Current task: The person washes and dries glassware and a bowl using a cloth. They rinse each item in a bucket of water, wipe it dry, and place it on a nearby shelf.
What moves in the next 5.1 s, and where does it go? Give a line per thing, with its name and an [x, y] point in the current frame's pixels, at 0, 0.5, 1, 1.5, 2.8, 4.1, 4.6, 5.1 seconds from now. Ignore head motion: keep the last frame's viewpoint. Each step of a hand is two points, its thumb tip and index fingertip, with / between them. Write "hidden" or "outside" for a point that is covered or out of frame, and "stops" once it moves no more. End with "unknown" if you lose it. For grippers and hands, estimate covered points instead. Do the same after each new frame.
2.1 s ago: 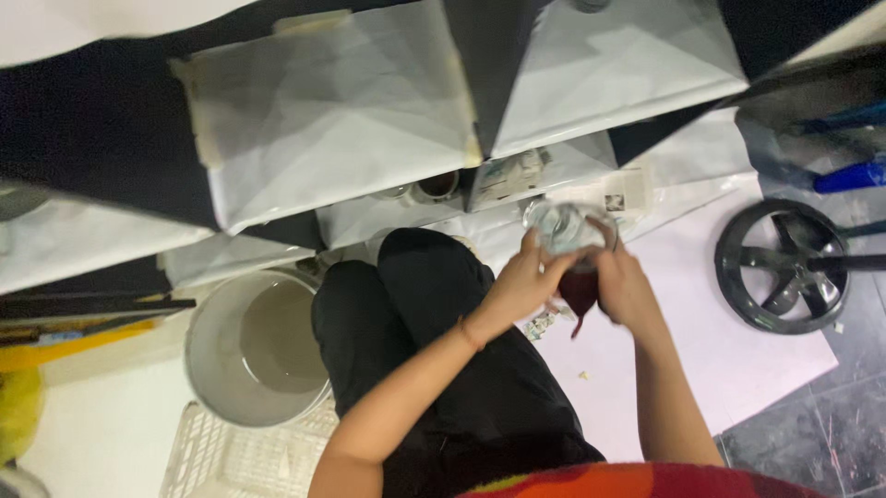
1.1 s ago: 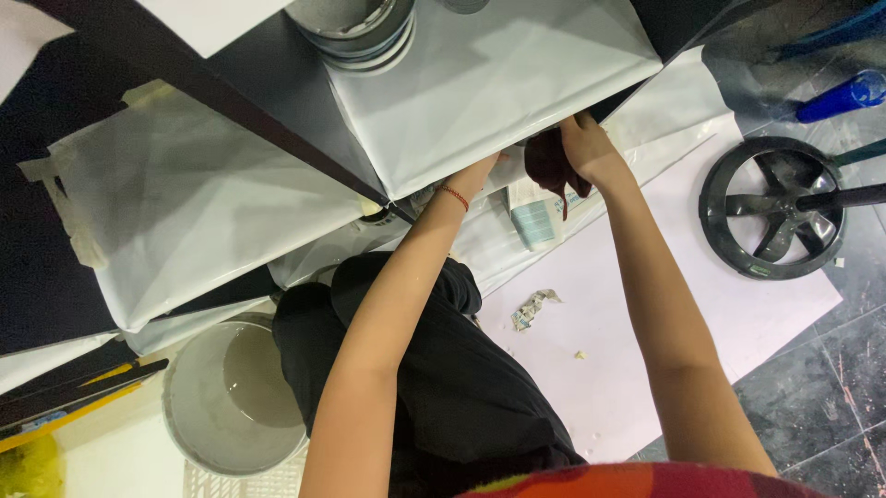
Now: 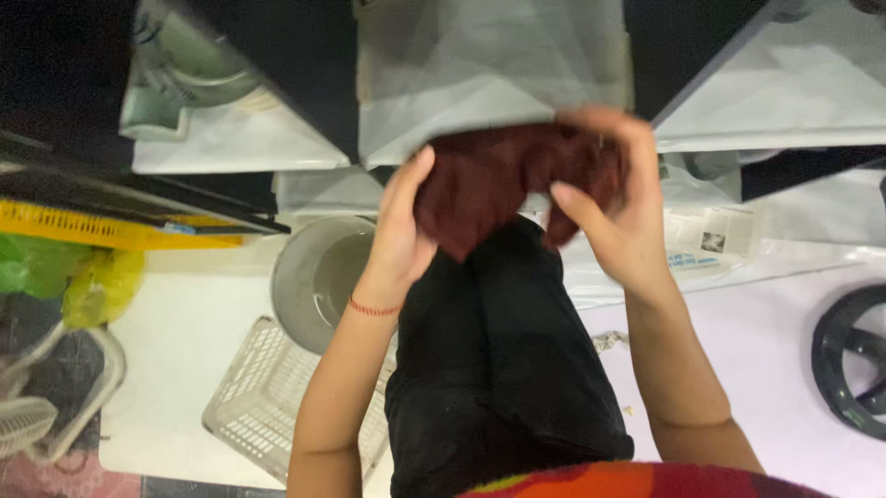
dark red cloth: [509, 177] [501, 87] [449, 93] stops
stack of patterned ceramic bowls: [201, 62] [201, 62] [201, 62] [201, 62] [201, 62] [201, 62] [201, 62] [191, 80]
left hand: [431, 164]/[452, 150] [465, 117]/[442, 58] [541, 190]/[568, 186] [564, 195]/[606, 155] [669, 135]/[642, 86] [331, 190]/[315, 148] [190, 102]/[219, 82] [157, 44]/[211, 45]
right hand: [561, 188]/[588, 124] [546, 132]/[552, 90] [587, 183]/[579, 164] [676, 147]/[693, 126] [673, 53]/[656, 36] [354, 266]/[325, 184] [221, 61]/[229, 94] [260, 35]/[277, 83]

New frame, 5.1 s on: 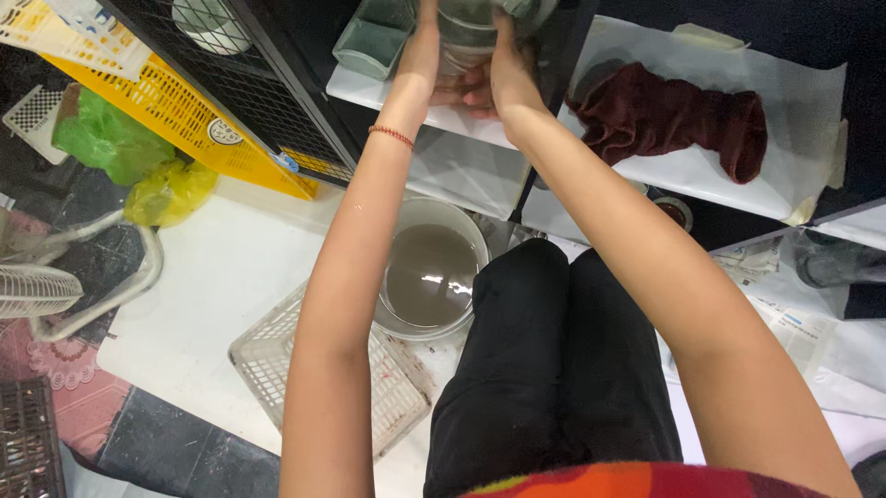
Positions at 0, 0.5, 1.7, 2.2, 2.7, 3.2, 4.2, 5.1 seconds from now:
stack of patterned ceramic bowls: [473, 22] [484, 23] [471, 44] [459, 70] [389, 216] [427, 172] [463, 168] [468, 177]
left hand: outside/[435, 20] [442, 9]/[455, 30] [437, 20]/[448, 28] [389, 58]/[413, 54] [354, 270]/[375, 248] [403, 206]/[411, 197] [424, 162]/[433, 156] [446, 173]/[437, 168]
right hand: [502, 18]/[478, 67] [515, 34]/[499, 43] [522, 16]/[517, 15] [507, 87]/[489, 91] [451, 258]/[440, 251] [469, 199]/[459, 206] [501, 163]/[502, 174] [500, 169]/[492, 171]

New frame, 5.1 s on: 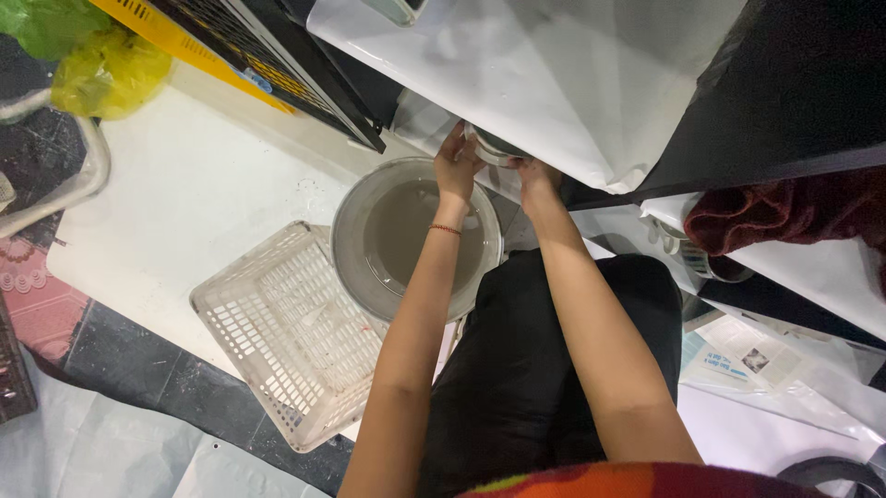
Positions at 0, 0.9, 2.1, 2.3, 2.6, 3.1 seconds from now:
stack of patterned ceramic bowls: [498, 145] [496, 147] [508, 132] [509, 130] [517, 123] [517, 123]
small white dish: [487, 156] [488, 169] [441, 220] [440, 230] [427, 240] [407, 232]
left hand: [473, 138]/[461, 124] [474, 156]/[463, 132] [422, 227]/[409, 209] [421, 240]/[411, 225] [410, 248]/[414, 234] [405, 240]/[406, 234]
right hand: [538, 139]/[527, 138] [546, 146]/[546, 143] [553, 136]/[548, 132] [545, 132]/[544, 129] [531, 167]/[541, 168] [405, 246]/[400, 227]

